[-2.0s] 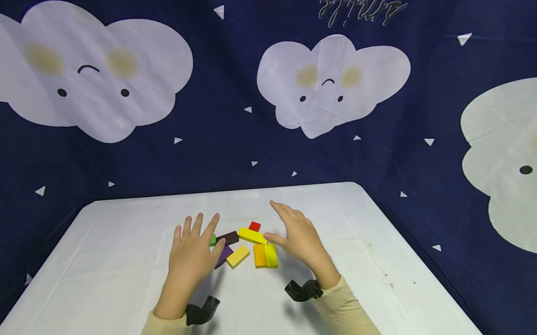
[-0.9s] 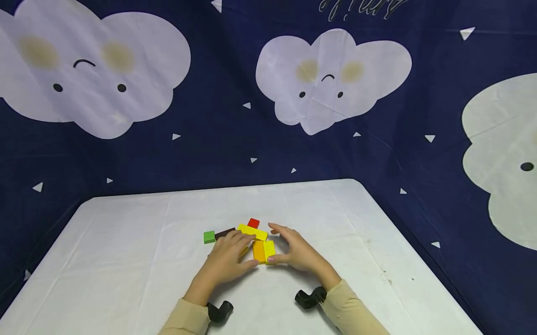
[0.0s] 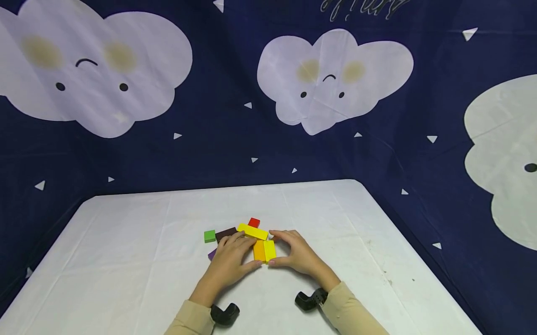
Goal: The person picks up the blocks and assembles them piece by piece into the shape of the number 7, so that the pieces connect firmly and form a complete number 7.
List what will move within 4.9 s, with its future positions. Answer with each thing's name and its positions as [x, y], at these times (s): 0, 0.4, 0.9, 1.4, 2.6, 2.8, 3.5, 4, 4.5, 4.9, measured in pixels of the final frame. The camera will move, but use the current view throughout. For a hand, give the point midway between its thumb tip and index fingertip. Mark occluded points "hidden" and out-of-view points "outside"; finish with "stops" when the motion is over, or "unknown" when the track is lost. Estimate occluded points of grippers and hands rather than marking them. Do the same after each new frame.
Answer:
short bright yellow block: [270, 250] [270, 251] [270, 251] [270, 252] [272, 252] [275, 252] [285, 266] [285, 271] stops
right hand: [269, 248] [269, 250] [269, 250] [268, 252] [270, 253] [272, 253] [282, 268] [281, 272] stops

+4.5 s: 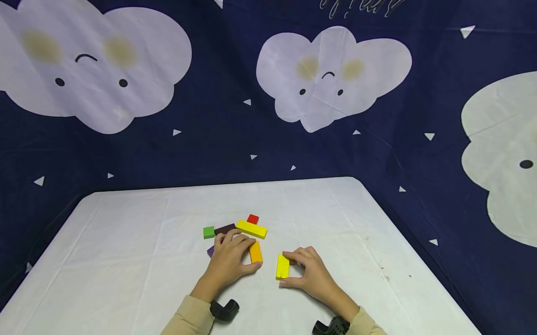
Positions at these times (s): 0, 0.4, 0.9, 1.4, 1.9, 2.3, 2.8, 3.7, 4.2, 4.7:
orange block: [256, 252] [256, 253] [256, 250] [261, 244] [267, 238] [275, 237] [278, 239] [281, 243] stops
left hand: [260, 253] [259, 253] [259, 251] [263, 243] [269, 239] [278, 237] [281, 239] [283, 242] stops

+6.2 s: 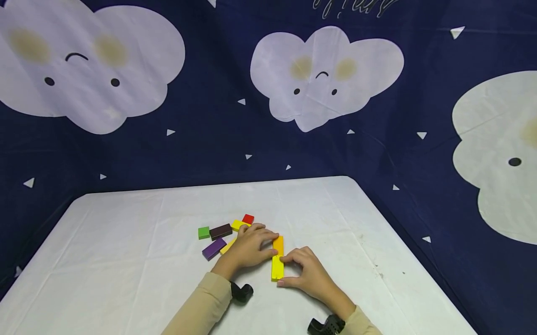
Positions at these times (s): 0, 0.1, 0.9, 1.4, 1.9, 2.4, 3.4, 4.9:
left hand: [279, 244] [279, 244] [256, 248] [232, 246] [219, 245] [214, 243] [213, 251] [216, 254]
right hand: [279, 273] [279, 273] [280, 269] [281, 259] stops

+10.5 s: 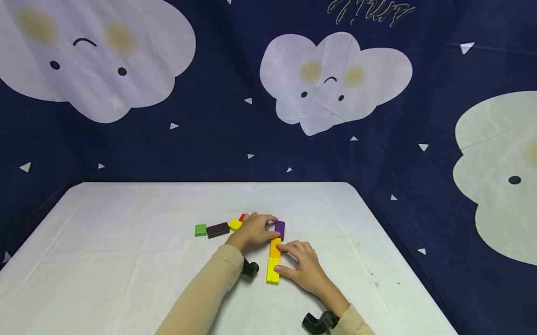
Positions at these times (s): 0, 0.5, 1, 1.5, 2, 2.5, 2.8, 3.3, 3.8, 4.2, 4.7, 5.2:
left hand: [279, 229] [277, 228] [278, 229] [279, 231] [279, 231] [279, 231] [279, 232] [277, 227] [256, 218] [238, 218] [229, 220] [241, 225]

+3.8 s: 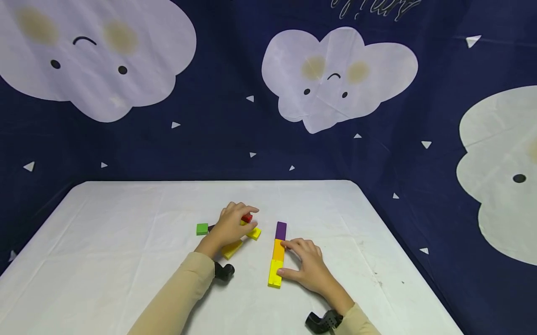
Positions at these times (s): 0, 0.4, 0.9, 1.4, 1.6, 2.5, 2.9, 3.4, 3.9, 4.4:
long yellow block: [253, 233] [253, 233] [253, 233] [253, 233] [256, 225] [256, 229] [257, 227] [268, 217] [283, 210] [282, 210]
left hand: [258, 217] [240, 217] [231, 219] [243, 224] [247, 225] [249, 229] [249, 230] [258, 220] [271, 212] [273, 212]

